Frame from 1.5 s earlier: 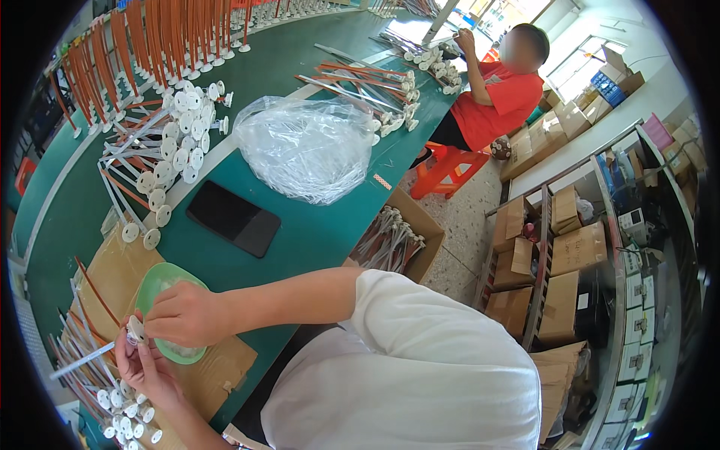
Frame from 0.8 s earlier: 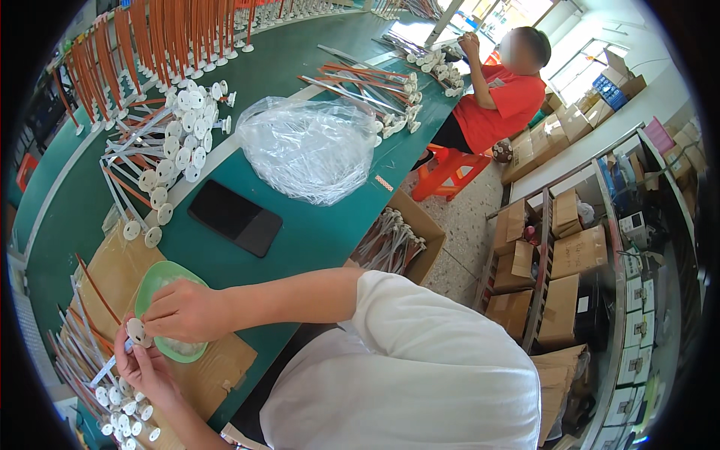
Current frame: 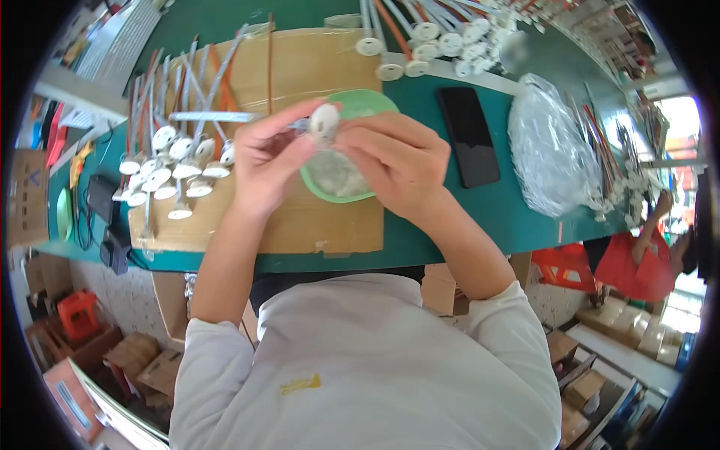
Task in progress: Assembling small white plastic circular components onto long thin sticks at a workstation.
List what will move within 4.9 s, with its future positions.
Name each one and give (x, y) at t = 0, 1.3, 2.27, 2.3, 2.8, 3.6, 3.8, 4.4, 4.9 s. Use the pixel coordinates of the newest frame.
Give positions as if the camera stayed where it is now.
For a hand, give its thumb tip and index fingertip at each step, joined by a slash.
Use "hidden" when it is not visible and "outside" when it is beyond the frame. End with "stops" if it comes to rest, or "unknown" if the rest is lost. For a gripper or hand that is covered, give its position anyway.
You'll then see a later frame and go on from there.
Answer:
grey stick with white round base: (323, 121) (332, 143) (266, 135) (268, 131) (273, 130) (268, 112) (286, 121) (275, 110) (229, 75)
left hand: (312, 145)/(320, 99) (331, 172)/(332, 116) (241, 155)/(253, 109) (243, 153)/(254, 108) (255, 146)/(256, 108) (270, 130)/(268, 94) (288, 139)/(286, 100) (277, 128)/(274, 93) (249, 102)/(259, 80)
right hand: (347, 144)/(345, 136) (345, 151)/(345, 147) (313, 163)/(311, 155) (312, 163)/(311, 155) (308, 160)/(317, 155) (307, 161)/(323, 145) (311, 154)/(322, 144) (320, 149)/(331, 146) (421, 73)/(437, 61)

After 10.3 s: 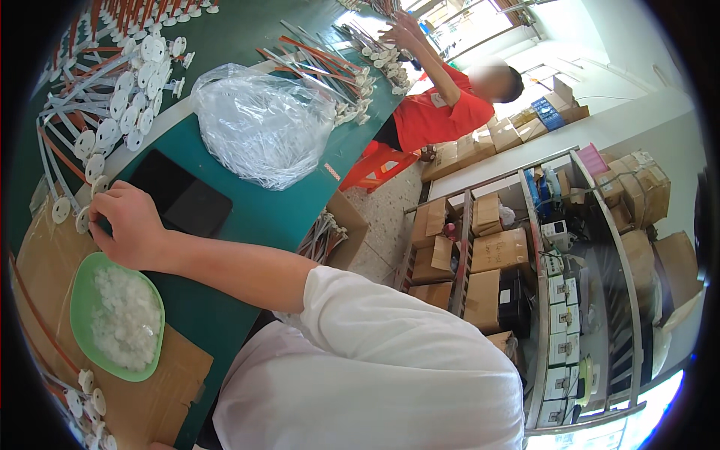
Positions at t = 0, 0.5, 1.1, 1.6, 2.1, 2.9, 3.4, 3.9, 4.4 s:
right hand: (99, 228)/(100, 222) (100, 226)/(101, 221) (98, 230)/(100, 223) (96, 231)/(97, 223) (94, 233)/(95, 227) (95, 234)/(99, 229) (99, 231)/(102, 225) (102, 208)/(103, 202) (124, 349)/(112, 330)

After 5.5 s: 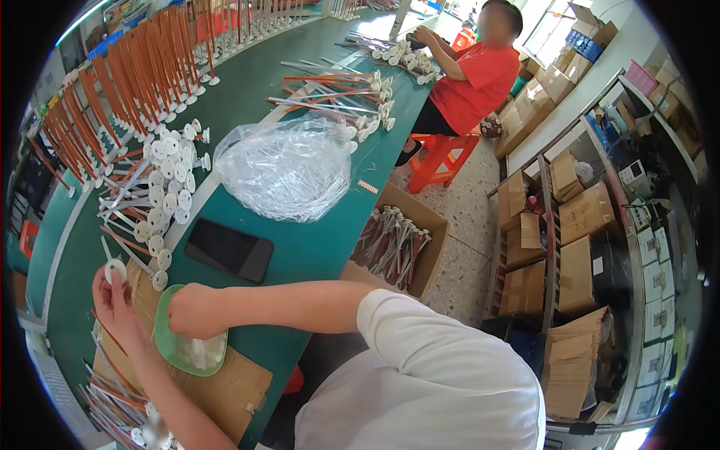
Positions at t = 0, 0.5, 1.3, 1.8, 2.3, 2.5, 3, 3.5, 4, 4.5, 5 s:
grey stick with white round base: (115, 271) (139, 331) (147, 328) (142, 337) (144, 340) (145, 340) (150, 339) stops
left hand: (111, 274)/(109, 263) (137, 334)/(132, 321) (143, 331)/(136, 318) (146, 337)/(135, 326) (156, 338)/(128, 333) (163, 335)/(130, 333) (162, 335)/(133, 332) (163, 335)/(136, 330) stops
right hand: (192, 332)/(190, 327) (187, 339)/(185, 337) (185, 334)/(174, 328) (172, 329)/(165, 321) (162, 326)/(159, 318) (162, 331)/(161, 325) (164, 329)/(166, 324) (166, 327)/(169, 322) stops

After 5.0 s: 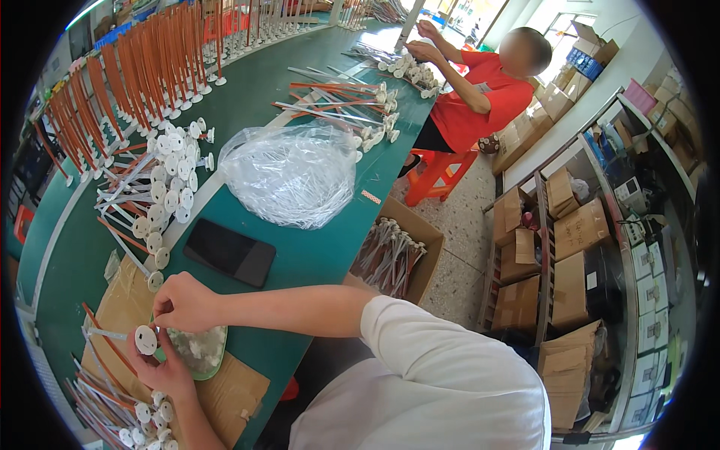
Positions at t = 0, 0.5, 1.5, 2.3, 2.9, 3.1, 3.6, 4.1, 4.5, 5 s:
left hand: (157, 333)/(133, 326) (160, 331)/(136, 325) (164, 332)/(139, 325) (164, 333)/(138, 325) (162, 331)/(138, 324) (157, 333)/(133, 323) (139, 351)/(127, 324) (153, 345)/(130, 314) (158, 343)/(131, 311) (158, 349)/(138, 322)

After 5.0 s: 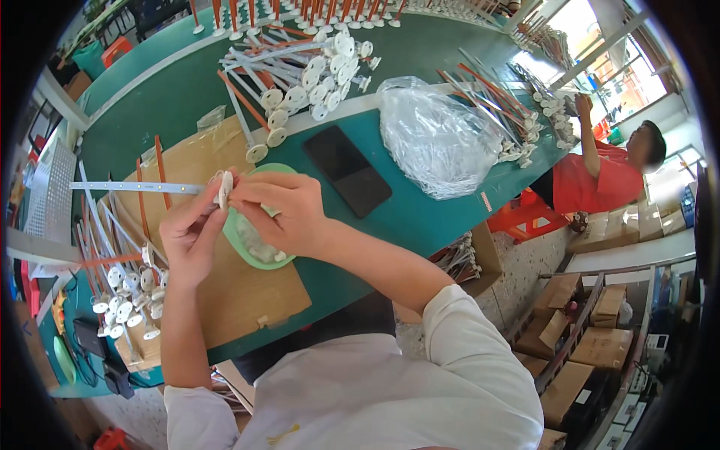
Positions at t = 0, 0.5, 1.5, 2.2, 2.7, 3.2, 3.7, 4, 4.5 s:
grey stick with white round base: (224, 189) (213, 188) (148, 226) (130, 253) (135, 258) hidden hidden hidden hidden
grey stick with white round base: (257, 153) (257, 153) (257, 153) (257, 153) (257, 153) (257, 153) (240, 133) (208, 181) (210, 191)
left hand: (217, 215)/(218, 179) (208, 208)/(205, 175) (150, 227)/(154, 214) (130, 261)/(136, 255) (124, 255)/(132, 252) (184, 174)/(189, 164) (239, 138)/(240, 131) (210, 178)/(214, 164) (212, 190)/(213, 173)
right hand: (241, 202)/(236, 196) (230, 204)/(230, 197) (257, 156)/(254, 151) (255, 167)/(251, 163) (254, 167)/(249, 162) (255, 167)/(253, 163) (250, 184)/(249, 181) (248, 209)/(248, 202) (245, 210)/(244, 204)

